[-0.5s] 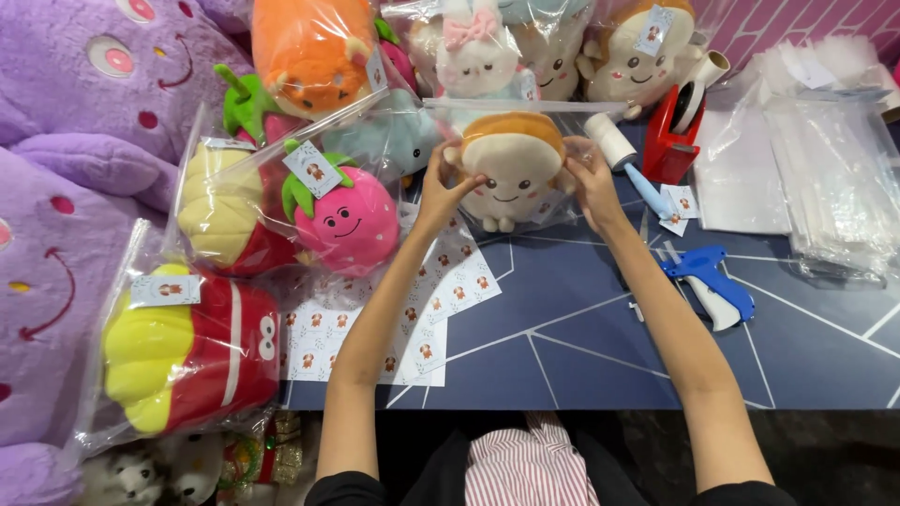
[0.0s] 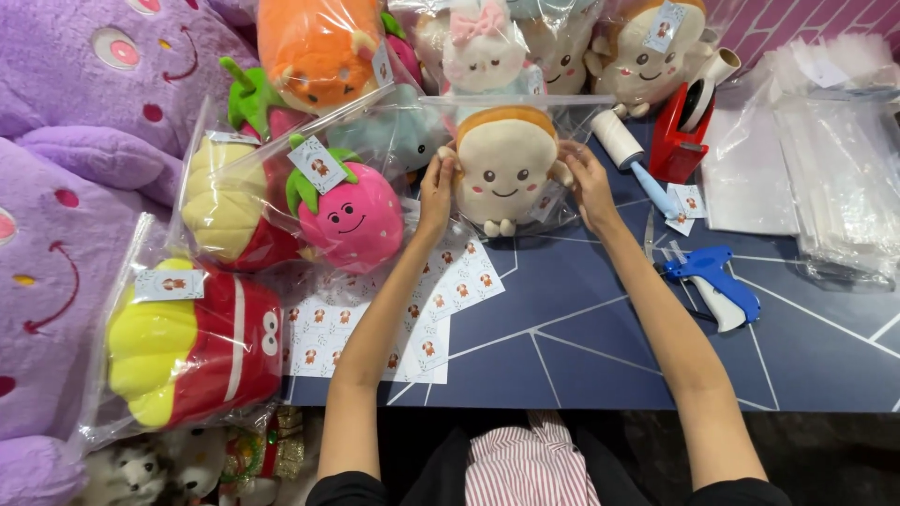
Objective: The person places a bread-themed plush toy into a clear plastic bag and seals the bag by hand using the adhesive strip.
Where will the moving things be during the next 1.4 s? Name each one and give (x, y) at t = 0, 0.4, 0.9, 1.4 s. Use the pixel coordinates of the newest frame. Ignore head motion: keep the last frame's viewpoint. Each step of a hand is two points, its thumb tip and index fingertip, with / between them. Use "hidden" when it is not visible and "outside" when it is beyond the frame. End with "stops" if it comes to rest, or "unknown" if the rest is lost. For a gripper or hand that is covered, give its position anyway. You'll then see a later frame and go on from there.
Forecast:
left hand: (450, 156)/(463, 150) (446, 153)/(458, 136) (432, 159)/(440, 139) (406, 176)/(380, 112)
right hand: (568, 153)/(562, 142) (565, 151)/(558, 136) (567, 150)/(563, 127) (744, 127)/(777, 91)

